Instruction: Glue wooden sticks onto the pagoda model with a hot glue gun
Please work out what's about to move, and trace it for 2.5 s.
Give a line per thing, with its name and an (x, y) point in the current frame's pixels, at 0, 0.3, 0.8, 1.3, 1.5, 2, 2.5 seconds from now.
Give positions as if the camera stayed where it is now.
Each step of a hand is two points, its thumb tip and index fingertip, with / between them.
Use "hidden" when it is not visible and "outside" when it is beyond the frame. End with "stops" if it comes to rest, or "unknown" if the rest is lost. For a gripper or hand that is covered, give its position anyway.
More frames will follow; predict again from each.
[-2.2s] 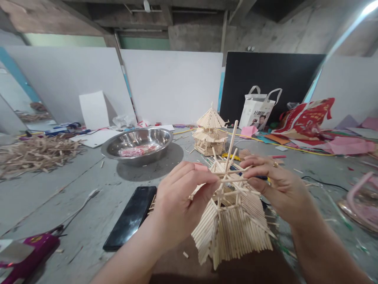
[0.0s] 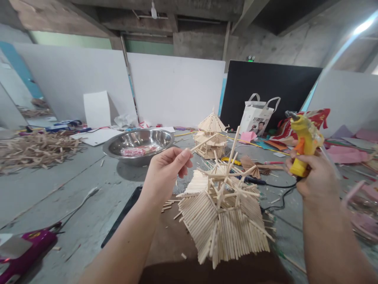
yellow hot glue gun: hidden hidden (321, 159) (321, 174) (321, 176) (320, 172) (290, 177)
thin wooden stick: (203, 143) (223, 158) (227, 160) (255, 192) (256, 193) (218, 155) (218, 155)
left hand: (190, 152)/(190, 160) (199, 162)/(203, 169) (204, 166)/(207, 170) (233, 202)/(239, 199) (234, 203)/(240, 200) (204, 171)/(207, 170) (208, 170)/(210, 168)
right hand: (297, 156)/(300, 151) (297, 154)/(298, 152) (285, 170)/(288, 162) (273, 188)/(279, 180) (272, 188)/(278, 182) (287, 185)/(284, 176) (265, 189)/(264, 177)

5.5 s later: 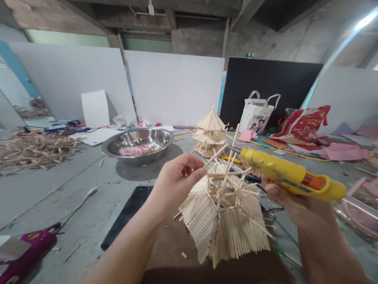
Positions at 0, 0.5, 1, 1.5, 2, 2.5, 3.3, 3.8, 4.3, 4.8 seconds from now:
yellow hot glue gun: hidden (268, 171) (244, 165) (242, 165) (241, 165) (242, 165) (284, 161) (276, 169) (262, 176) (264, 179)
thin wooden stick: (216, 155) (196, 144) (203, 152) (203, 155) (202, 155) (202, 155) (202, 155) (204, 157) (209, 161) (210, 162)
left hand: (205, 170)/(203, 169) (184, 157)/(186, 154) (187, 162)/(193, 158) (188, 163)/(193, 161) (186, 162)/(191, 161) (186, 161)/(191, 160) (186, 162)/(190, 160) (186, 164)/(190, 163) (188, 167)/(194, 170) (187, 168)/(195, 171)

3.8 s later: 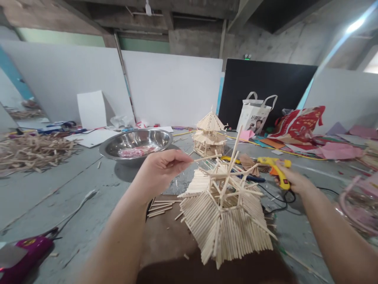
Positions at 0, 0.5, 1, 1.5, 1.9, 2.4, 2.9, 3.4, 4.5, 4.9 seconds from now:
yellow hot glue gun: (275, 168) (262, 176) (266, 178) (266, 178) (266, 178) (266, 178) hidden hidden hidden hidden
thin wooden stick: (207, 158) (211, 162) (213, 163) (210, 170) (208, 168) (210, 163) (212, 163) (212, 165) stops
left hand: (189, 164)/(193, 164) (190, 168)/(196, 170) (190, 169)/(198, 172) (195, 176)/(205, 177) (197, 172)/(199, 173) (191, 165)/(191, 168) (192, 165)/(193, 165) (194, 166)/(195, 168) stops
right hand: (273, 162)/(272, 168) (260, 171)/(265, 180) (295, 164)/(295, 156) (221, 170)/(218, 170) (222, 169)/(218, 171) (255, 154)/(247, 148) (234, 168)/(231, 166) (232, 167)/(227, 168) (231, 168)/(227, 170) (230, 167)/(227, 172)

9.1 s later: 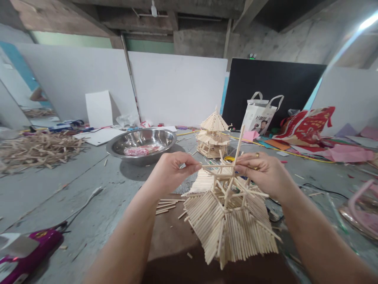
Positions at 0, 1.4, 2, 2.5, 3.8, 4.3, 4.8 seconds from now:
unfinished wooden pagoda model: (230, 212) (230, 212) (230, 212) (230, 212) hidden hidden (225, 189)
left hand: (200, 167)/(199, 170) (199, 167)/(199, 169) (189, 153)/(189, 163) (160, 140)/(168, 155) (176, 144)/(179, 160) stops
right hand: (235, 167)/(231, 173) (240, 164)/(241, 166) (253, 157)/(251, 155) (248, 178)/(245, 172) unknown

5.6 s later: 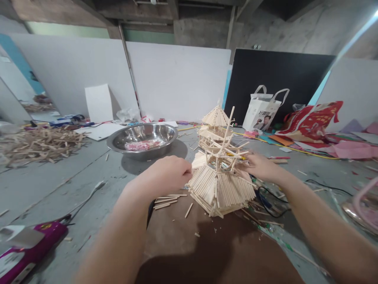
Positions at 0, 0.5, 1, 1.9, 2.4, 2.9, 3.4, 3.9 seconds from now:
thin wooden stick: hidden hidden hidden (225, 165) (230, 162) (235, 172) (223, 159) (216, 161)
left hand: (190, 174)/(186, 184) (173, 199)/(175, 199) (173, 190)/(173, 193) (215, 162)/(211, 162) (215, 169)/(213, 174) (220, 175)/(221, 179) (211, 164)/(212, 168) (208, 178)/(210, 185)
right hand: (238, 169)/(239, 164) (265, 186)/(267, 193) (262, 187)/(262, 192) (238, 171)/(233, 172) (245, 164)/(243, 162) (235, 170)/(227, 165) (234, 176)/(229, 165) (229, 177)/(223, 169)

